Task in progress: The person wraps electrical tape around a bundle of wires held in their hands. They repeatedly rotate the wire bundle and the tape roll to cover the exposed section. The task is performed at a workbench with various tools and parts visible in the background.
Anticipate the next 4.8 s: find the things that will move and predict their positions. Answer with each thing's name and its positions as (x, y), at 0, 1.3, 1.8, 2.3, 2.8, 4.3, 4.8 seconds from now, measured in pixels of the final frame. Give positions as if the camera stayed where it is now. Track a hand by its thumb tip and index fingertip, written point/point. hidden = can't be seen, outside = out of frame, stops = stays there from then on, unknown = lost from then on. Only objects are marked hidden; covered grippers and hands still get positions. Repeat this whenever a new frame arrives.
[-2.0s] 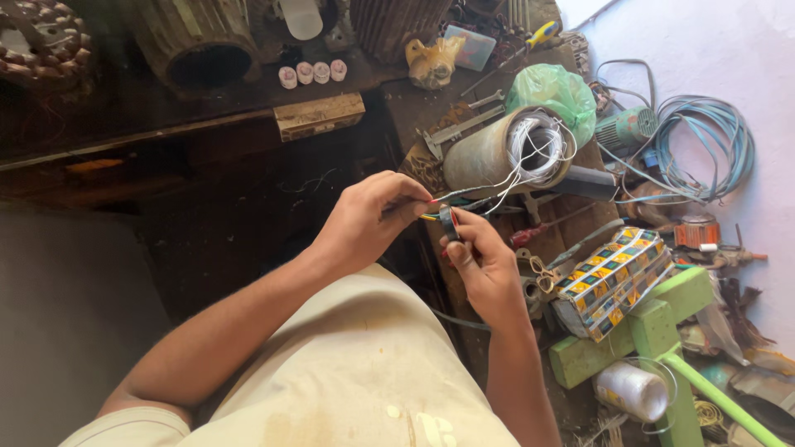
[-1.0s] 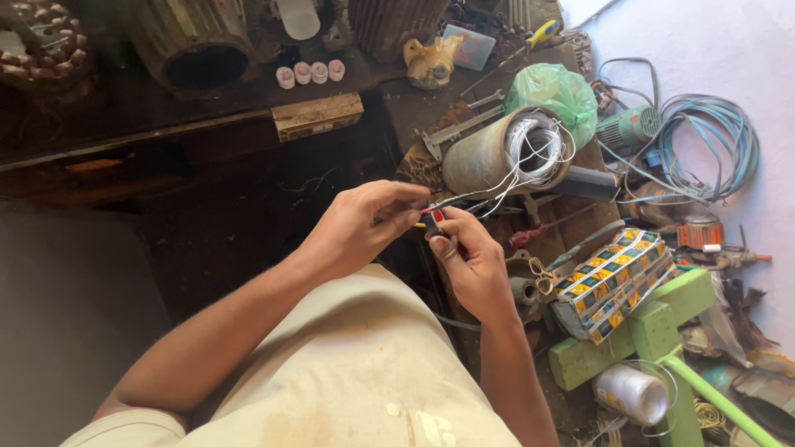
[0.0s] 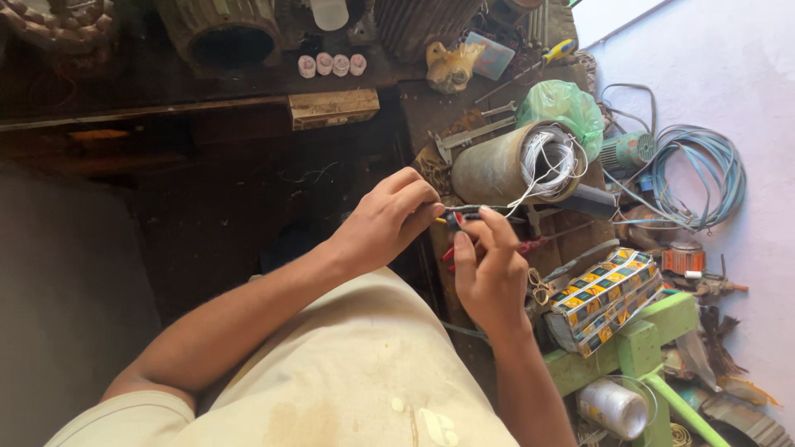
black electrical tape roll with red core: (456, 222) (435, 165) (451, 142) (453, 137) (466, 148) (454, 140) (465, 158)
bundle of spliced wires: (462, 211) (459, 186) (458, 173) (466, 172) (471, 162) (474, 170) (449, 181)
left hand: (441, 213)/(437, 204) (442, 181)/(429, 190) (440, 174)/(436, 174) (445, 149)/(447, 162) (450, 152)/(458, 144) (460, 147)/(439, 176) (445, 172)/(460, 161)
right hand: (462, 234)/(489, 205) (436, 207)/(449, 205) (462, 173)/(470, 154) (469, 193)/(485, 192) (480, 176)/(492, 161) (457, 183)/(472, 177) (482, 174)/(490, 164)

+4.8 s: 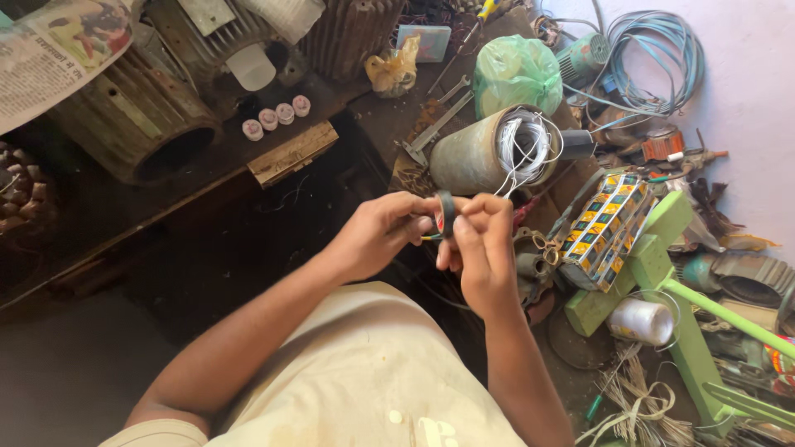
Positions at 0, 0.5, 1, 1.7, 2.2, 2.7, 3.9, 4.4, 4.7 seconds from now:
black electrical tape roll with red core: (443, 215) (427, 192) (445, 205) (444, 216) (428, 197) (435, 189) (457, 206) (447, 213) (448, 183)
bundle of spliced wires: (435, 233) (447, 209) (450, 217) (429, 232) (441, 214) (445, 217) (449, 228) (436, 214) (449, 212)
left hand: (429, 227)/(438, 210) (435, 201)/(443, 217) (434, 236)/(427, 221) (425, 222)/(426, 205) (432, 197)/(424, 218) (430, 212)/(413, 216) (434, 216)/(432, 208) (437, 201)/(421, 198) (435, 201)/(421, 205)
right hand: (464, 226)/(468, 214) (438, 227)/(449, 222) (446, 227)/(457, 217) (468, 240)/(476, 228) (435, 225)/(445, 219) (464, 216)/(470, 206) (494, 206)/(493, 204) (459, 209)/(468, 208) (476, 204)/(480, 197)

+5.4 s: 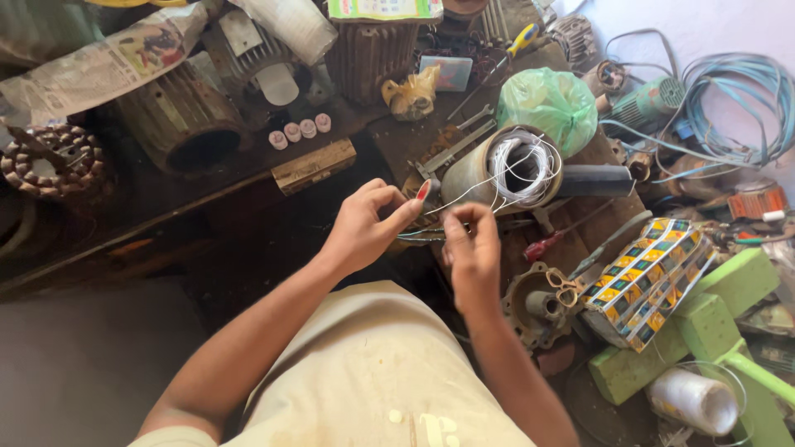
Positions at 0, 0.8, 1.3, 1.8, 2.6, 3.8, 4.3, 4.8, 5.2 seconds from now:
black electrical tape roll with red core: (427, 191) (432, 240) (485, 253) (463, 258) (400, 252) (405, 230) (407, 241) (396, 252) (404, 216)
bundle of spliced wires: (426, 225) (438, 229) (439, 239) (419, 237) (396, 220) (418, 231) (420, 241) (411, 233) (427, 226)
left hand: (418, 208)/(406, 213) (435, 220)/(424, 219) (425, 240)/(424, 206) (393, 252)/(386, 241) (378, 220)/(368, 183) (380, 245)/(389, 212) (391, 270)/(391, 252) (384, 236)/(385, 224) (401, 224)/(395, 230)
right hand: (450, 215)/(454, 210) (433, 247)/(431, 235) (504, 261)/(496, 209) (483, 271)/(468, 261) (397, 271)/(409, 264) (391, 252)/(414, 240) (408, 253)/(426, 237) (418, 257)/(432, 224) (420, 253)/(430, 243)

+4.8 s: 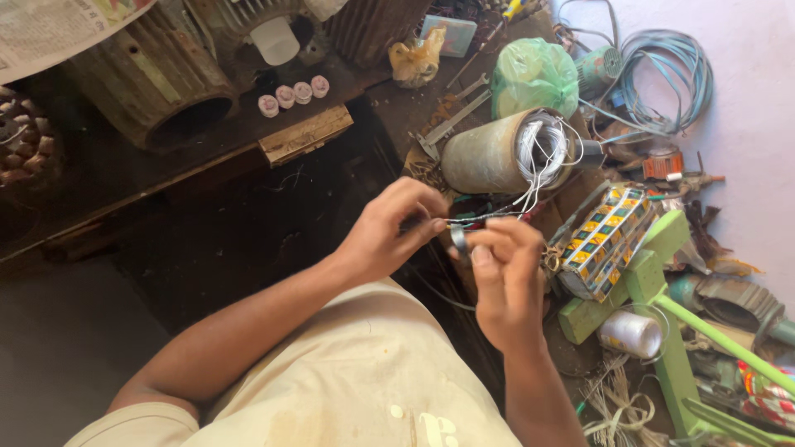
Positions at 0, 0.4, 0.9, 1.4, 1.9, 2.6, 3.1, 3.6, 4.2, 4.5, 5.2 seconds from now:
black electrical tape roll with red core: (460, 241) (448, 199) (451, 196) (457, 232) (435, 195) (447, 237) (436, 194) (454, 200) (452, 213) (455, 197) (459, 237)
bundle of spliced wires: (467, 220) (473, 210) (471, 218) (477, 213) (467, 206) (466, 214) (456, 209) (463, 218) (433, 225) (453, 226) (471, 213)
left hand: (439, 223)/(437, 210) (448, 208)/(435, 212) (449, 232)/(446, 216) (439, 216)/(437, 203) (434, 205)/(436, 208) (430, 224)/(429, 212) (441, 198)/(438, 215) (444, 227)/(435, 217) (429, 215)/(435, 203) (443, 207)/(432, 213) (443, 220)/(436, 205)
right hand: (481, 245)/(501, 214) (462, 235)/(475, 226) (484, 230)/(491, 211) (472, 241)/(487, 235) (444, 229)/(462, 225) (459, 250)/(472, 235) (441, 232)/(454, 226) (458, 231)/(473, 227) (464, 231)/(471, 220) (461, 235)/(471, 230) (476, 228)/(487, 224)

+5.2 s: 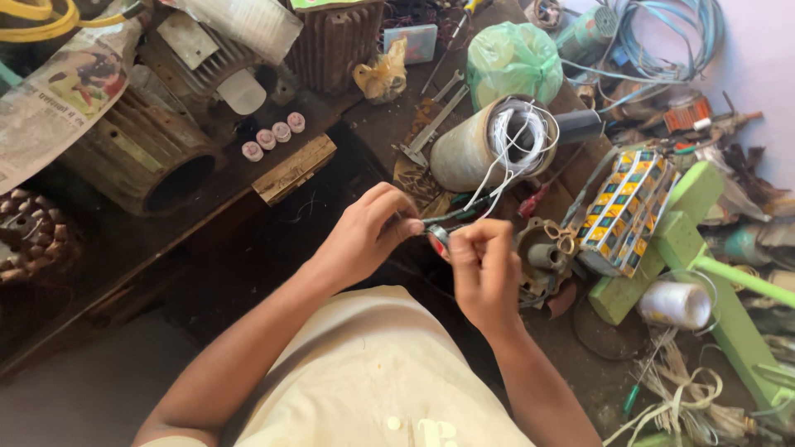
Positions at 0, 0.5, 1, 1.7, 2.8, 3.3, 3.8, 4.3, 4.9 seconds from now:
black electrical tape roll with red core: (440, 242) (426, 191) (436, 208) (422, 199) (455, 215) (451, 223) (445, 195) (437, 182) (437, 177)
left hand: (422, 229)/(413, 215) (433, 202)/(430, 220) (429, 228)/(429, 218) (423, 221)/(415, 228) (435, 218)/(430, 203) (441, 212)/(426, 207) (436, 198)/(428, 202) (431, 191)/(418, 199) (432, 191)/(419, 195)
right hand: (455, 231)/(465, 224) (438, 231)/(448, 227) (468, 218)/(468, 207) (465, 248)/(476, 236) (484, 206)/(486, 201) (469, 207)/(477, 202) (440, 222)/(446, 211) (461, 208)/(470, 201) (460, 200)/(460, 186)

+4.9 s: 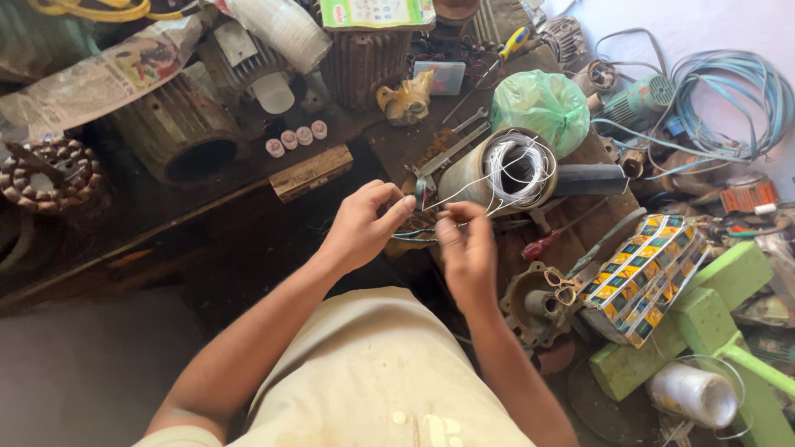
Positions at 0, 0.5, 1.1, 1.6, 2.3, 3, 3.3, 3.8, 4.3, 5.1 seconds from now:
black electrical tape roll with red core: (421, 194) (430, 247) (487, 291) (500, 242) hidden hidden hidden hidden hidden hidden
bundle of spliced wires: (417, 227) (432, 236) (438, 254) (433, 241) (416, 234) (415, 250) (429, 262) (424, 259) (408, 246) (397, 263)
left hand: (412, 205)/(403, 208) (428, 229)/(418, 225) (432, 228)/(428, 245) (415, 236)/(427, 214) (395, 256)/(394, 232) (393, 268)/(382, 265) (412, 280)/(405, 280) (406, 282)/(403, 272) (389, 251)/(382, 272) (376, 264)/(379, 287)
right hand: (441, 220)/(445, 207) (419, 251)/(427, 238) (478, 321)/(473, 257) (493, 250)/(511, 216) (478, 194)/(512, 163) (506, 217)/(520, 208) (477, 211)/(477, 197) (496, 226)/(503, 212) (425, 252)/(414, 228) (428, 256)/(406, 246)

